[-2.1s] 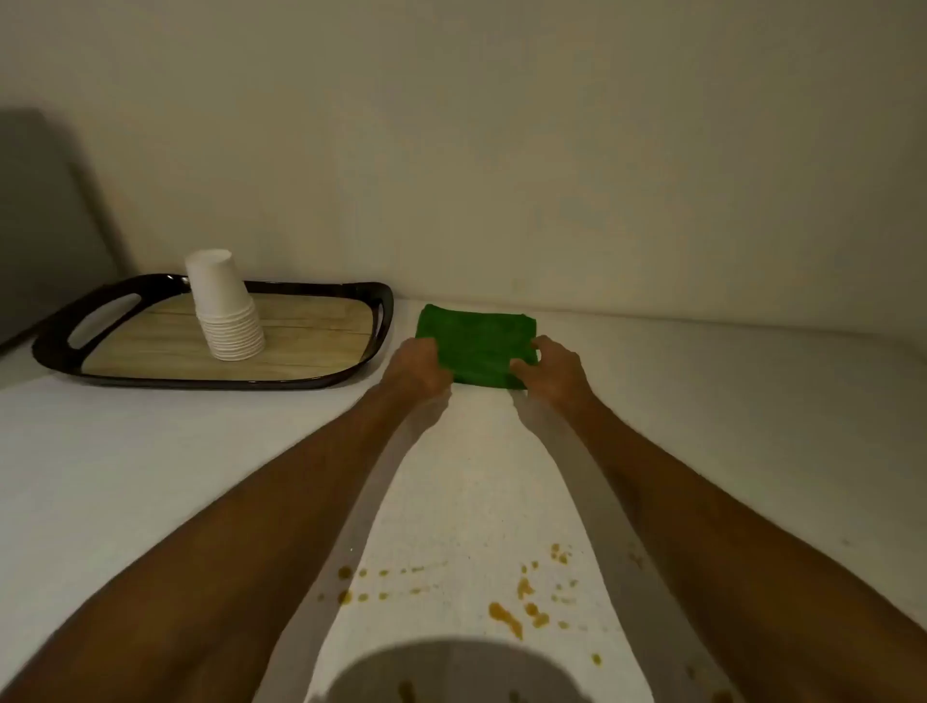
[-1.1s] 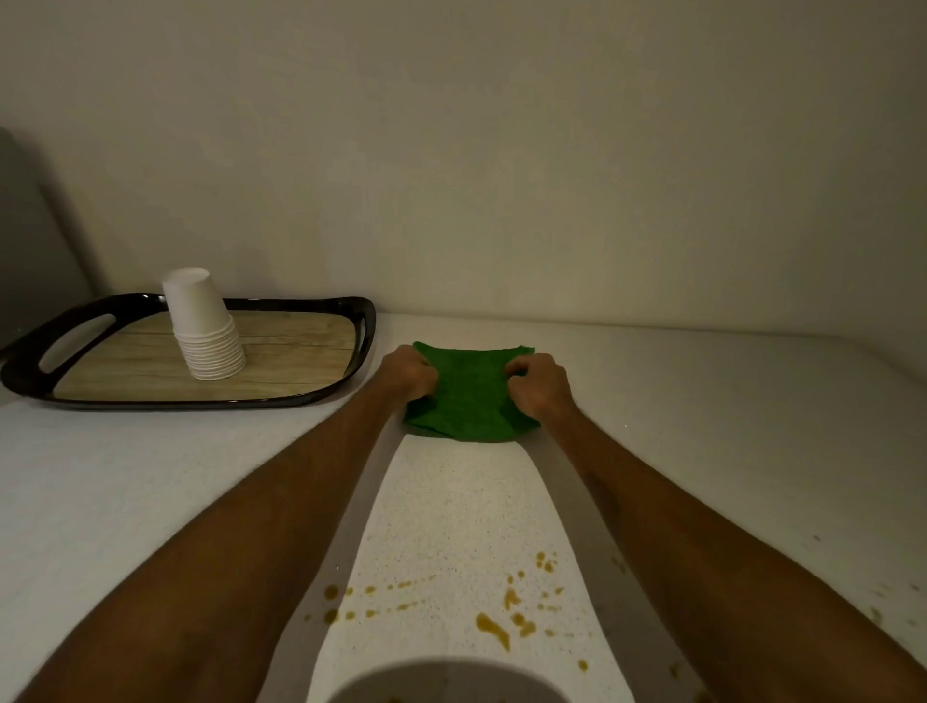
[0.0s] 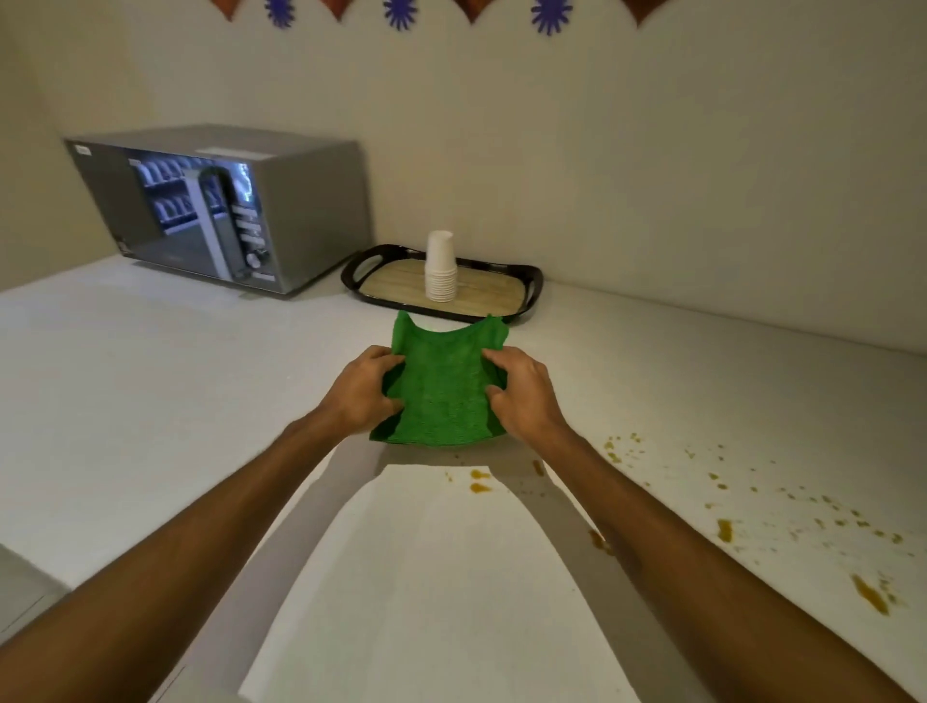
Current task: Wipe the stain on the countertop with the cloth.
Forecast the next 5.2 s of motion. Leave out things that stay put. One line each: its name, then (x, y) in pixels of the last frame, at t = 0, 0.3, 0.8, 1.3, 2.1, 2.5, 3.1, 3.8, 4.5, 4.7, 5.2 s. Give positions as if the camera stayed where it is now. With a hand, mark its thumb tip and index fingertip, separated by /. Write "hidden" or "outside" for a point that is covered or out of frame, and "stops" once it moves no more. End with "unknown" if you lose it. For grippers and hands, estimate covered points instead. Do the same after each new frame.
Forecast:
green cloth: (443, 386) (407, 420) (412, 428) (448, 400) (481, 426) (469, 427) (556, 387) (462, 475) (591, 403) (543, 486) (650, 426)
left hand: (398, 405)/(396, 356) (362, 431)/(368, 386) (343, 410)/(343, 391) (347, 416)/(341, 385) (350, 417)/(343, 384) (351, 417)/(344, 386) (353, 418)/(345, 386) (373, 419)/(372, 390) (425, 435)/(421, 401) (430, 432)/(422, 402) (487, 452)/(470, 414)
right hand: (496, 395)/(481, 360) (460, 425)/(454, 413) (361, 415)/(409, 389) (415, 397)/(419, 370) (457, 432)/(452, 405) (437, 428)/(437, 396) (518, 371)/(533, 356) (414, 464)/(442, 428) (544, 390)/(566, 372) (502, 507)/(502, 451) (613, 414)/(619, 390)

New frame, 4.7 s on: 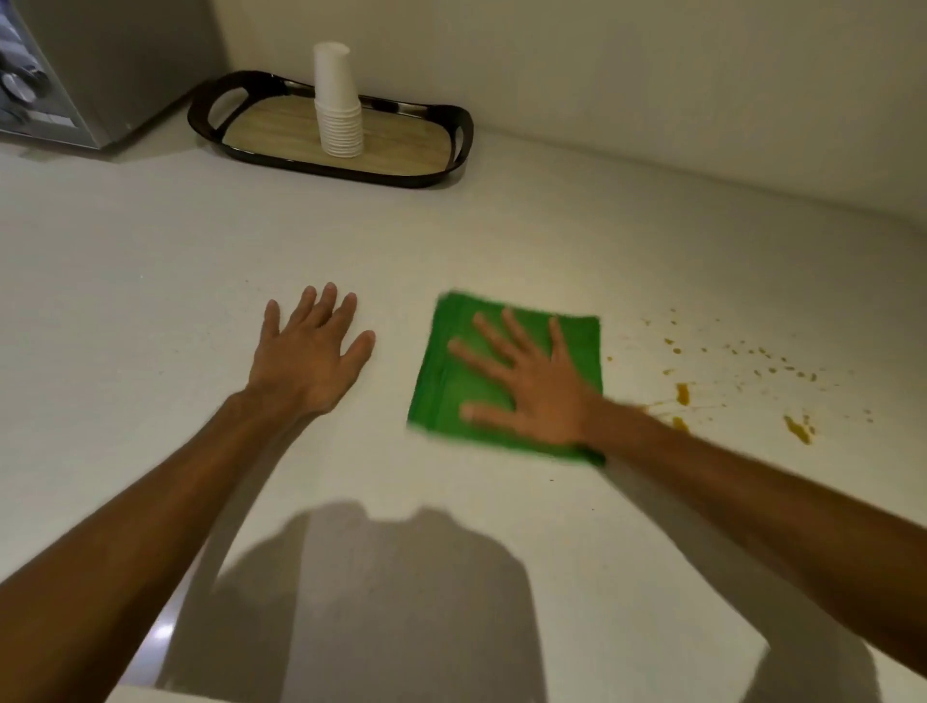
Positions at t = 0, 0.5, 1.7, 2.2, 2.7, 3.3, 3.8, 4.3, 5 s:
green cloth: (510, 377) (609, 296) (557, 432) (642, 299) (601, 411) (686, 335) (692, 495) (704, 333) (732, 325)
left hand: (366, 330)/(347, 293) (441, 347)/(411, 302) (441, 346)/(412, 301) (443, 347)/(412, 301) (458, 335)/(437, 295) (541, 354)/(520, 309) (540, 353)/(521, 308) (542, 355)/(522, 310) (590, 357)/(561, 310)
right hand: (467, 407)/(457, 342) (573, 286)/(574, 258) (528, 474)/(503, 411) (598, 279)/(607, 258) (550, 384)/(569, 337) (659, 315)/(663, 284) (646, 527)/(616, 449) (647, 321)/(664, 292) (694, 306)/(704, 282)

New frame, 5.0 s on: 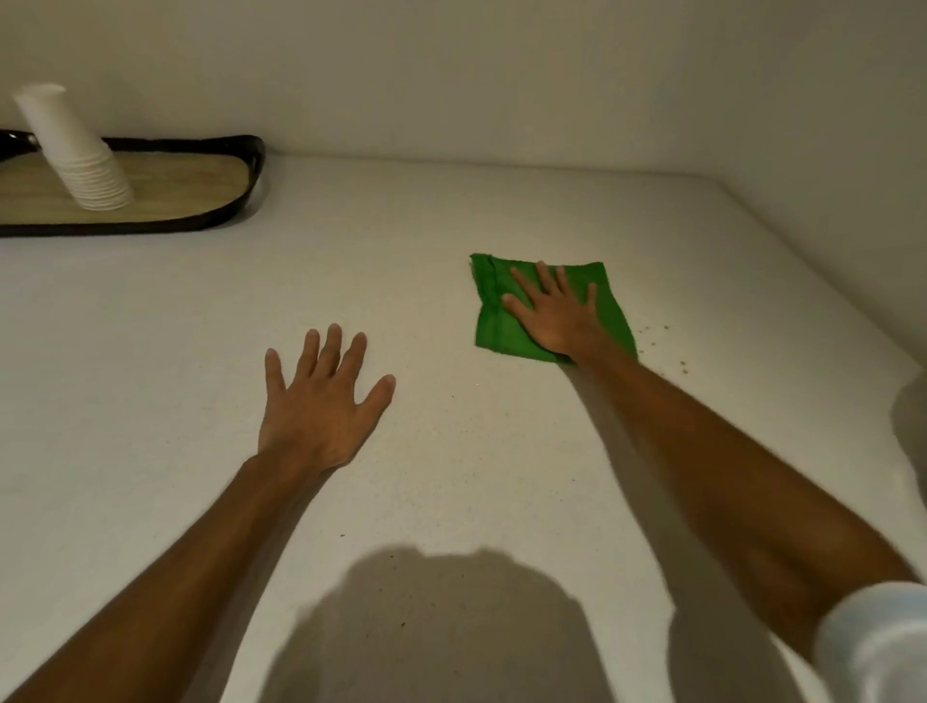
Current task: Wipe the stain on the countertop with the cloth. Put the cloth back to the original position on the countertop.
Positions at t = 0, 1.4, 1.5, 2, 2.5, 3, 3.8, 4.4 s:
green cloth: (549, 307) (613, 430) (616, 390) (699, 396) (630, 320) (508, 449) (444, 402) (444, 402)
left hand: (386, 378)/(358, 332) (462, 364)/(439, 319) (467, 371)/(442, 323) (472, 373)/(443, 324) (438, 372)/(404, 323) (369, 373)/(347, 328) (364, 379)/(342, 349) (390, 402)/(380, 380)
right hand: (505, 296)/(518, 270) (580, 430)/(553, 386) (587, 375)/(569, 340) (659, 364)/(675, 339) (582, 294)/(602, 275) (475, 473)/(446, 423) (377, 393)/(400, 342) (506, 397)/(519, 383)

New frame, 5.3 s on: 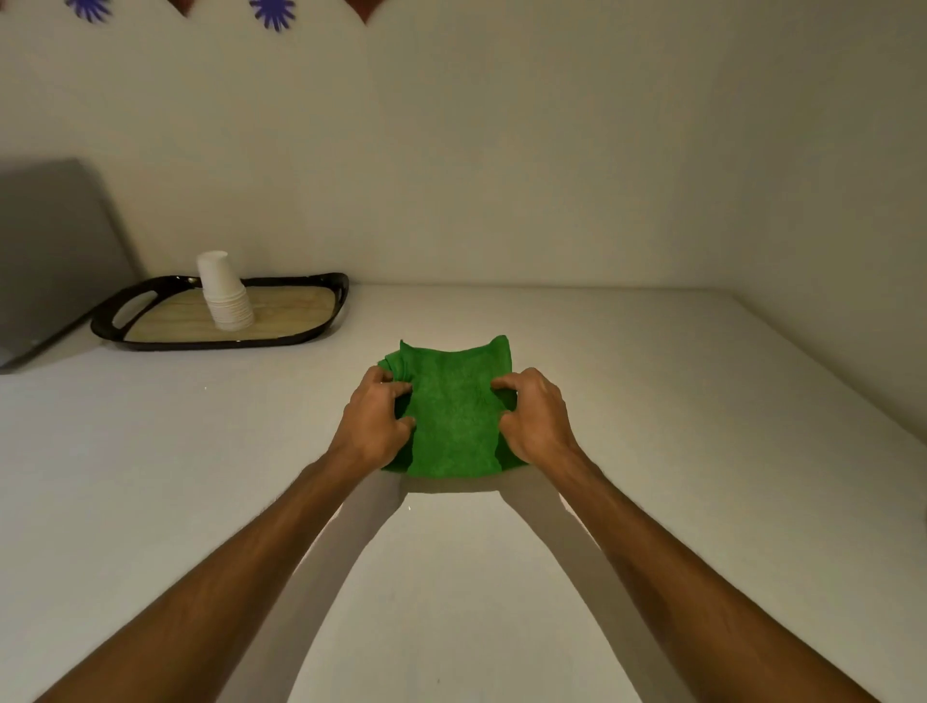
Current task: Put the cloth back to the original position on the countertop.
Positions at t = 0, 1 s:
green cloth: (453, 412) (405, 310)
left hand: (409, 416)/(407, 380) (399, 334)/(396, 319)
right hand: (514, 412)/(497, 380) (415, 326)/(420, 322)

